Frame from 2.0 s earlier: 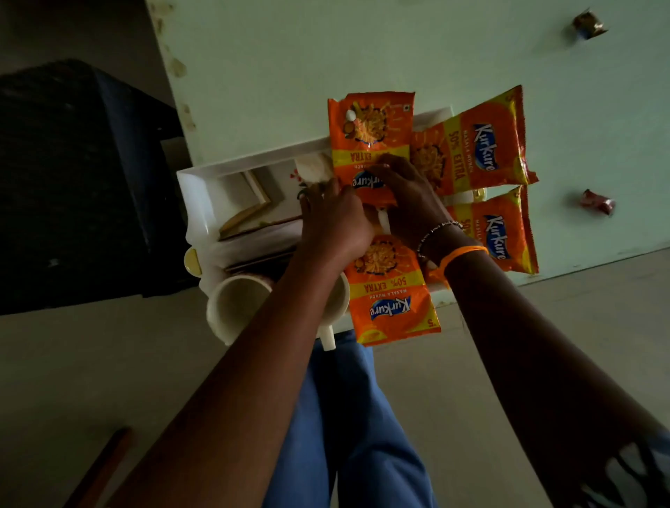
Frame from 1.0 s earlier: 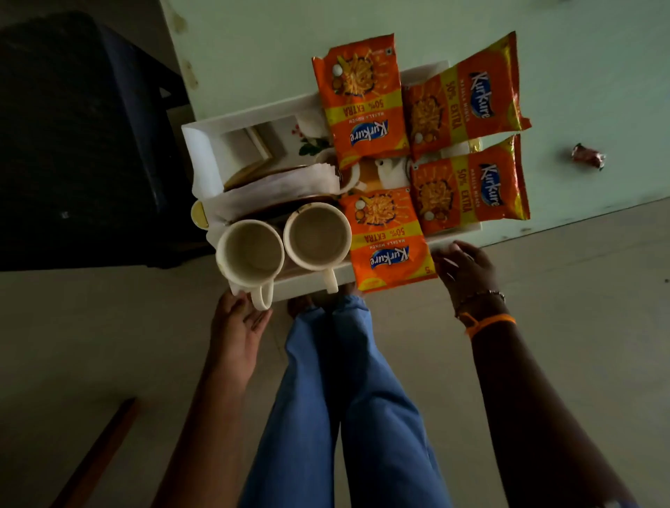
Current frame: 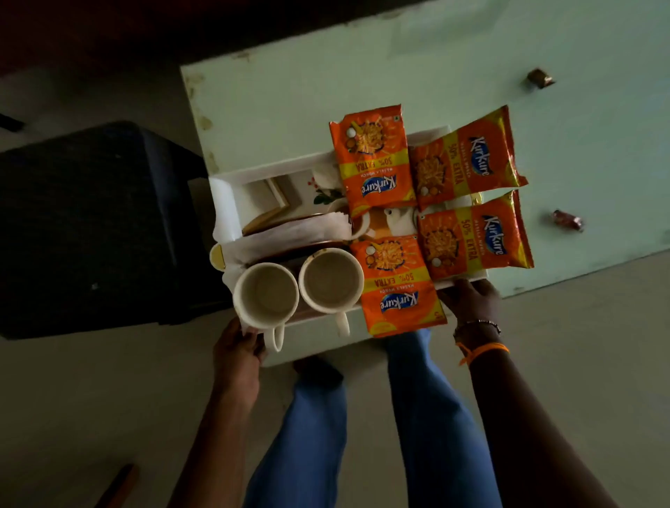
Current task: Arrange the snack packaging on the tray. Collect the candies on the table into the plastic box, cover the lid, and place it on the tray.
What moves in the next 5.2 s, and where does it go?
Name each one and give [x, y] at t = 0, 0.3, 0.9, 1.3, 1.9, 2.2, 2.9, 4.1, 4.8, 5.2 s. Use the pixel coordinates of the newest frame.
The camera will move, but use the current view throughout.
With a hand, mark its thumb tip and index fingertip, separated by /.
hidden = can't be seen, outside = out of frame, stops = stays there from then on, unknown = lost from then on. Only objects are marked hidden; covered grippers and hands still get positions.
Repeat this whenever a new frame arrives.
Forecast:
white serving tray: [348, 227] [377, 174] [404, 99] [403, 101] [397, 97] stops
orange Kurkure snack packet: [373, 160] [403, 102] [426, 30] stops
clear plastic box: hidden hidden hidden hidden outside outside outside outside [593, 241] [540, 244]
pink box lid: hidden hidden hidden hidden outside outside outside outside [632, 171] [645, 168]
left hand: [259, 327]/[254, 307] [293, 276]/[288, 262] [324, 197]/[315, 181] [329, 198]/[319, 183] [378, 227]/[375, 218] [460, 278]/[468, 272] outside outside outside/[621, 198] [618, 256]/[553, 210]
right hand: [452, 281]/[449, 272] [485, 220]/[482, 211] [505, 142]/[500, 142] [504, 139]/[499, 137] [533, 167]/[533, 161] [589, 234]/[583, 217] outside outside outside [585, 215]/[559, 214]

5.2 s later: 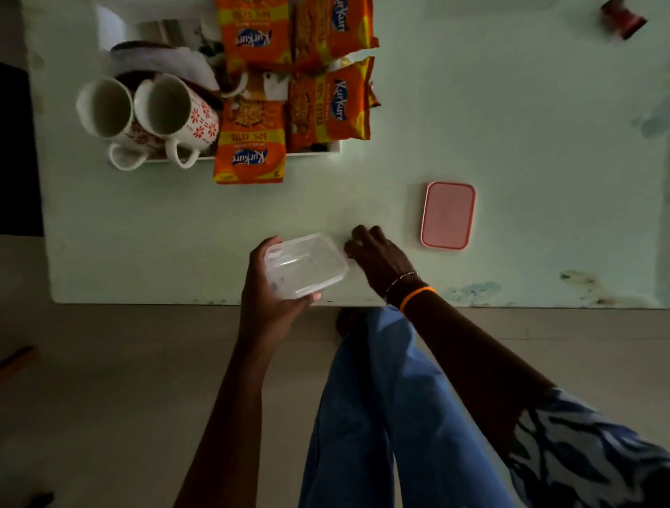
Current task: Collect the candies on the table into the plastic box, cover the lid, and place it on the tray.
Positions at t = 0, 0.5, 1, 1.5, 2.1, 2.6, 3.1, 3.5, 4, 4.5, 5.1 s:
clear plastic box: [306, 266] [350, 219] [358, 203] [396, 192] [480, 138] [475, 155] [458, 177] [377, 221] [323, 236] [297, 246] [283, 281]
pink box lid: [448, 215] [448, 215] [448, 215] [448, 215] [448, 215] [448, 215] [448, 215] [438, 208] [453, 184] [313, 229] [259, 276]
red wrapped candy: hidden [350, 210] [357, 195] [406, 177] [526, 105] [518, 127] [496, 163] [410, 214] [348, 228] hidden hidden
gold and brown wrapped candy: [375, 98] [375, 98] [380, 114] [395, 185] [519, 109] [512, 131] [490, 166] [399, 217] [332, 229] hidden hidden
dark red wrapped candy: [623, 19] [623, 19] [623, 19] [623, 19] [620, 14] [562, 84] [461, 173] [378, 221] [317, 231] hidden hidden
left hand: [321, 297]/[280, 238] [360, 243]/[321, 184] [365, 220]/[329, 164] [409, 206]/[377, 146] [516, 154]/[494, 77] [514, 165]/[491, 97] [492, 196]/[462, 132] [400, 245]/[356, 186] [326, 260]/[286, 201] [295, 274]/[265, 199] [219, 258]/[254, 265]
right hand: [361, 251]/[348, 242] [360, 187]/[364, 179] [386, 124]/[381, 106] [410, 162]/[426, 151] [588, 56]/outside [577, 69]/[579, 74] [547, 163]/[539, 154] [416, 217]/[448, 179] [476, 176]/[467, 165] [319, 269]/[329, 211] [267, 313]/[264, 244]

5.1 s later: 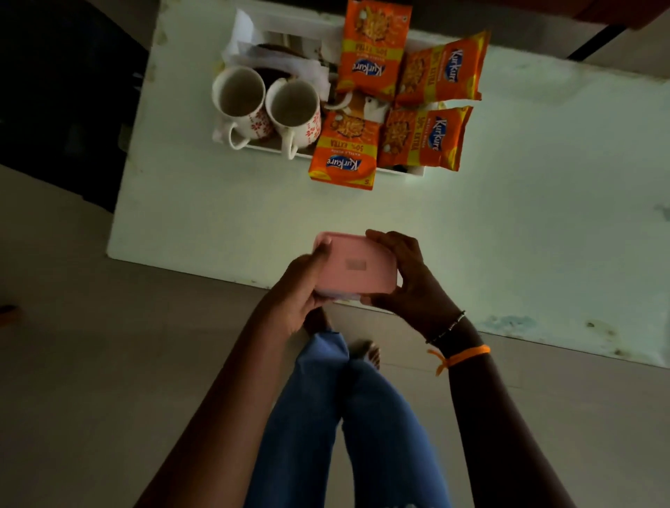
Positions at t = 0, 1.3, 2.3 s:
clear plastic box: [352, 278] [228, 124] [287, 37]
pink box lid: [355, 264] [255, 135] [294, 36]
left hand: [336, 238]/[342, 254] [190, 94]/[184, 101] [256, 26]/[266, 26]
right hand: [358, 298]/[369, 235] [272, 120]/[272, 119] [323, 38]/[323, 35]

